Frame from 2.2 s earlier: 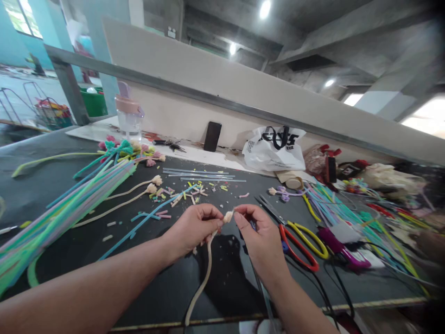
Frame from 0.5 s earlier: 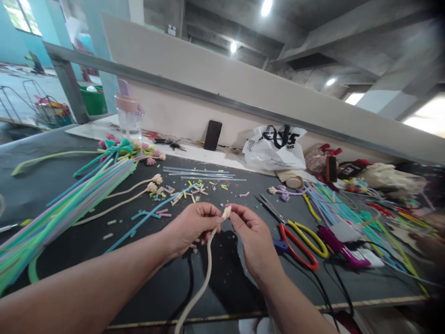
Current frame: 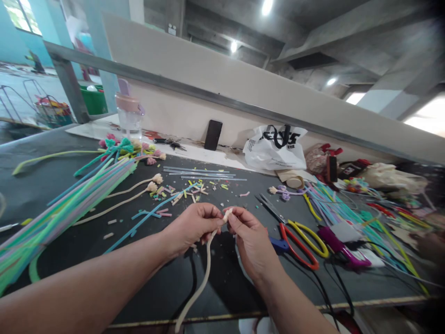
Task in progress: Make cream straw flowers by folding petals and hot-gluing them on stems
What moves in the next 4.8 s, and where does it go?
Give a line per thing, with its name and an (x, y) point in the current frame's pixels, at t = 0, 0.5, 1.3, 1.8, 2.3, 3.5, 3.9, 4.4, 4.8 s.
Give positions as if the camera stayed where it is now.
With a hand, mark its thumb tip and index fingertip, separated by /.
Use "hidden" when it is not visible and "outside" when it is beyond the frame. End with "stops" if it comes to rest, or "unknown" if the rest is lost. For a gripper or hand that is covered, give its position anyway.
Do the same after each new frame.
cream straw flower with long stem: (208, 265) (208, 266) (208, 264) (207, 260) (207, 264) (199, 240) (187, 214) (192, 228) (195, 231)
left hand: (227, 219)/(222, 225) (227, 218)/(221, 223) (226, 218)/(221, 222) (218, 218)/(220, 223) (219, 223)/(222, 228) (215, 197)/(209, 206) (195, 176)/(193, 184) (205, 187)/(201, 197) (210, 192)/(204, 200)
right hand: (229, 214)/(227, 212) (229, 216)/(227, 211) (229, 216)/(228, 223) (230, 217)/(231, 221) (234, 212)/(232, 220) (221, 221)/(217, 220) (199, 240)/(191, 238) (207, 238)/(200, 247) (267, 231)/(252, 213)

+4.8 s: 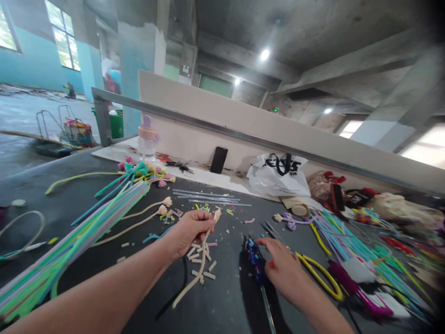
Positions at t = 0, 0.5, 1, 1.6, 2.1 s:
cream straw flower with long stem: (203, 261) (211, 265) (230, 269) (231, 271) (231, 275)
blue hot glue gun: (257, 263) (258, 262) (281, 249) (261, 264) (264, 266)
left hand: (218, 221)/(212, 229) (220, 221)/(214, 228) (222, 226)/(218, 226) (227, 233)/(221, 235) (228, 234)/(225, 238)
right hand: (273, 265)/(257, 243) (281, 281)/(264, 259) (271, 259)/(270, 246) (247, 265)/(244, 268) (247, 265)/(249, 274)

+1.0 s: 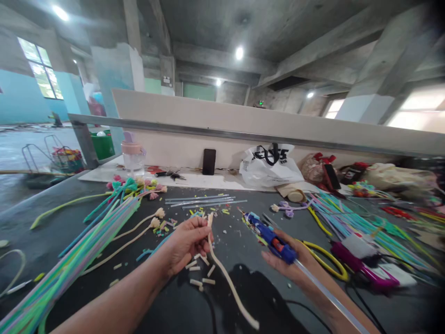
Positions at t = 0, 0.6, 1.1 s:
blue hot glue gun: (271, 239) (253, 258) (255, 259)
left hand: (211, 227)/(208, 228) (216, 234)/(211, 237) (217, 234)/(215, 239)
right hand: (264, 252)/(264, 238) (239, 262)/(238, 266) (240, 262)/(243, 271)

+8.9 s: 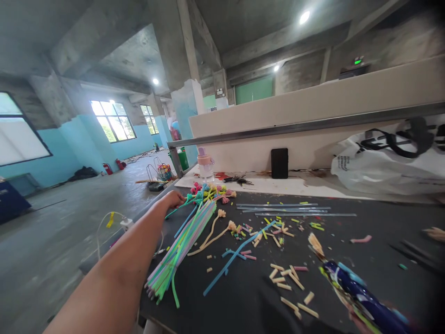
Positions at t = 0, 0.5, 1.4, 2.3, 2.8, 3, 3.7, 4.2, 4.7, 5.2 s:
cream straw flower with long stem: hidden (341, 287) (319, 310) (310, 312) (314, 313) (315, 312) (317, 316) (317, 316) (317, 319) (316, 320)
blue hot glue gun: hidden outside (418, 332) outside outside outside outside outside outside outside
left hand: (190, 195)/(190, 196) (310, 263)/(307, 274) (303, 257)/(307, 266) (302, 263)/(296, 265) (301, 261)/(295, 264) (296, 254)/(296, 260) (299, 257)/(295, 263) (300, 258)/(294, 264) (302, 260)/(295, 265) (305, 263)/(297, 266)

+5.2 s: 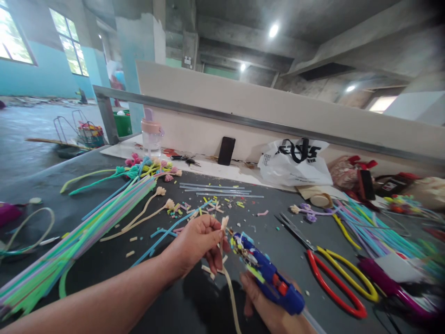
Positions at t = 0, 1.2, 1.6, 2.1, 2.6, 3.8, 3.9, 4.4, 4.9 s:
cream straw flower with long stem: (227, 276) (227, 274) (225, 278) (225, 278) (226, 275) (214, 290) (213, 294) (208, 309) (206, 314)
blue hot glue gun: (268, 272) (272, 266) (266, 267) (266, 269) (260, 252) (254, 248) stops
short cream straw petal piece: hidden hidden hidden hidden hidden (242, 250) (249, 251) (243, 265) (236, 270)
left hand: (230, 231)/(222, 234) (226, 226)/(221, 234) (229, 233)/(224, 237) (228, 231)/(222, 235) (221, 221)/(218, 231) (230, 245)/(224, 247) (232, 250)/(225, 252) (236, 266)/(229, 272) (235, 274)/(228, 281)
right hand: (241, 270)/(244, 292) (248, 264)/(252, 278) (245, 266)/(252, 288) (243, 268)/(253, 294) (261, 268)/(263, 261) (253, 250)/(245, 255) (258, 251)/(250, 254) (258, 259)/(250, 268) (254, 265)/(243, 272)

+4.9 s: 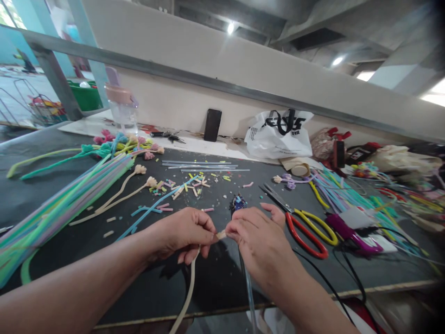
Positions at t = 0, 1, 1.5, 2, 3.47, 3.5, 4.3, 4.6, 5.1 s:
cream straw flower with long stem: (193, 276) (195, 278) (197, 276) (198, 277) (210, 269) (211, 268) (215, 260) (214, 261) (211, 254)
blue hot glue gun: (238, 205) (238, 205) (238, 205) (238, 205) (238, 205) (238, 205) (243, 219) (245, 218) (273, 219)
short cream straw petal piece: (222, 235) (221, 236) (223, 235) (221, 235) (219, 218) (218, 216) (217, 209) (219, 208) (215, 199)
left hand: (220, 238)/(214, 245) (224, 236)/(214, 240) (221, 236)/(215, 239) (221, 237)/(216, 240) (225, 228)/(223, 232) (225, 227)/(224, 231) (220, 221)/(219, 229) (221, 220)/(216, 227) (217, 214)/(210, 216)
right hand: (239, 228)/(229, 236) (233, 231)/(227, 240) (235, 231)/(232, 229) (229, 234)/(228, 238) (236, 217)/(230, 210) (238, 216)/(232, 209) (264, 234)/(249, 214) (265, 232)/(252, 209) (258, 221)/(263, 223)

